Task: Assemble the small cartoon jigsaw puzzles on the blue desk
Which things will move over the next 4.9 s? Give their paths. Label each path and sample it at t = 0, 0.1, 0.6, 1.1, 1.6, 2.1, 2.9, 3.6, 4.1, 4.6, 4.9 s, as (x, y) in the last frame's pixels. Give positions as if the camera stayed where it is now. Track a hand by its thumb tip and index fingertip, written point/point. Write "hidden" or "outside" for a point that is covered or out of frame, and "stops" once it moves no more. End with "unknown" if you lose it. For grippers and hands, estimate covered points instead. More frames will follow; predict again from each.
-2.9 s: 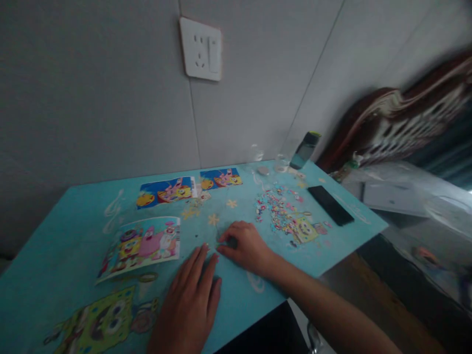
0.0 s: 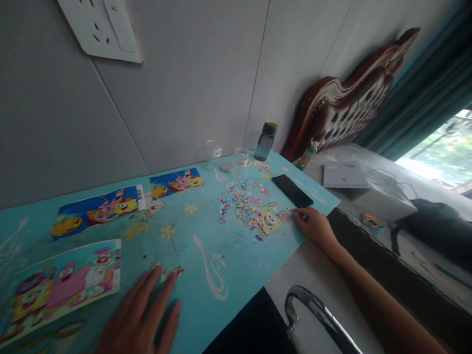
small pink puzzle piece: (293, 212) (292, 211) (287, 209) (249, 219) (188, 236) (183, 236) stops
pink patterned puzzle piece: hidden hidden hidden hidden hidden (223, 219) (214, 222) stops
right hand: (296, 215)/(293, 211) (294, 213)/(292, 209) (290, 209)/(290, 208) (255, 217)/(254, 215) (209, 230)/(203, 231) (234, 221)/(228, 221) (226, 220)/(227, 219) (233, 205)/(231, 203) (224, 206)/(224, 203) (223, 213)/(221, 213) (223, 214)/(219, 212)

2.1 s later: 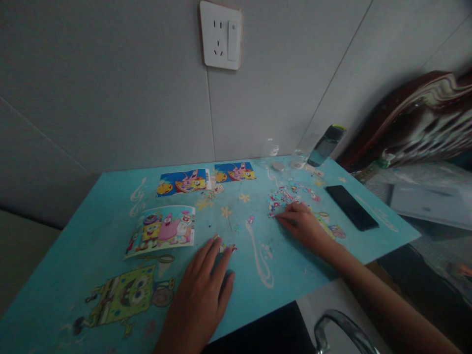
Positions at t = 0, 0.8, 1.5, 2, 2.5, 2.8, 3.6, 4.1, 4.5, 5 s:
dark blue and white puzzle piece: hidden hidden (237, 234) (237, 234) (237, 234) (237, 234) (239, 236) (238, 246) stops
right hand: (282, 220)/(275, 218) (274, 217)/(274, 216) (282, 204)/(279, 203) (273, 203)/(272, 201) (271, 210)/(268, 209) (271, 210)/(266, 207) (252, 244)/(238, 239) (251, 257)/(235, 249) (250, 246)/(234, 235) (272, 227)/(258, 214)

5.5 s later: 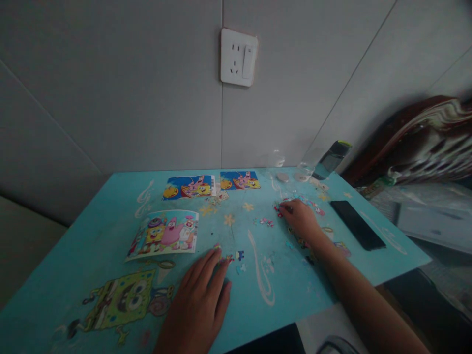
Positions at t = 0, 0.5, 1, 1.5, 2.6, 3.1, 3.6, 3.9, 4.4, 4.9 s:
yellow puzzle piece: hidden hidden hidden hidden hidden (302, 240) (264, 225) stops
right hand: (281, 208)/(279, 205) (239, 239)/(237, 244) (293, 252)/(287, 250) (306, 250)/(300, 245) (311, 240)/(307, 238) (304, 240)/(302, 240) (273, 226)/(265, 226) (277, 223)/(260, 219) (318, 241)/(310, 236) (308, 245)/(305, 241)

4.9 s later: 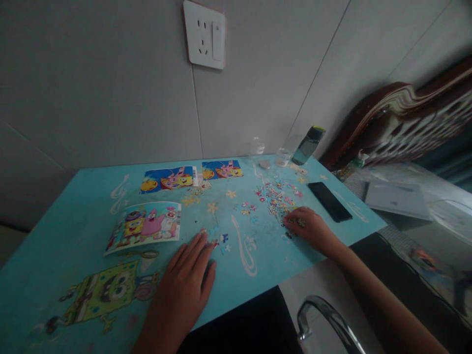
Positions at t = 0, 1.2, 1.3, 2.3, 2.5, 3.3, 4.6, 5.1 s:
right hand: (288, 223)/(285, 221) (263, 198)/(262, 195) (263, 198)/(261, 195) (231, 212)/(227, 214) (246, 197)/(243, 198) (274, 183)/(271, 181) (218, 206)/(219, 206) (229, 203)/(227, 203)

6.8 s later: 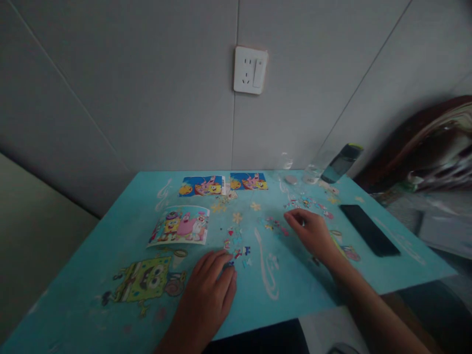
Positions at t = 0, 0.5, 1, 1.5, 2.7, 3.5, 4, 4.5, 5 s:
bright pink puzzle piece: hidden hidden hidden hidden (317, 241) (289, 245) (288, 244) stops
right hand: (287, 218)/(285, 222) (324, 245)/(322, 243) (323, 249)/(321, 245) (319, 249)/(318, 245) (324, 243)/(323, 240) (296, 246)/(293, 246) (282, 266)/(278, 250) (303, 226)/(299, 221) (302, 217)/(299, 218)

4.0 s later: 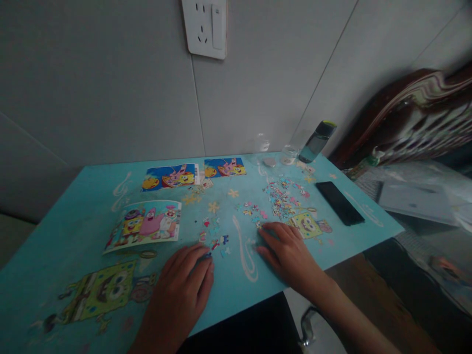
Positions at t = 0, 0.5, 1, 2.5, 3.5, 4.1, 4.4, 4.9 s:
right hand: (260, 249)/(256, 234) (280, 207)/(277, 203) (280, 199)/(278, 200) (278, 213)/(278, 210) (259, 203)/(256, 203) (264, 191)/(262, 189) (276, 197)/(275, 196) (272, 201)/(272, 198)

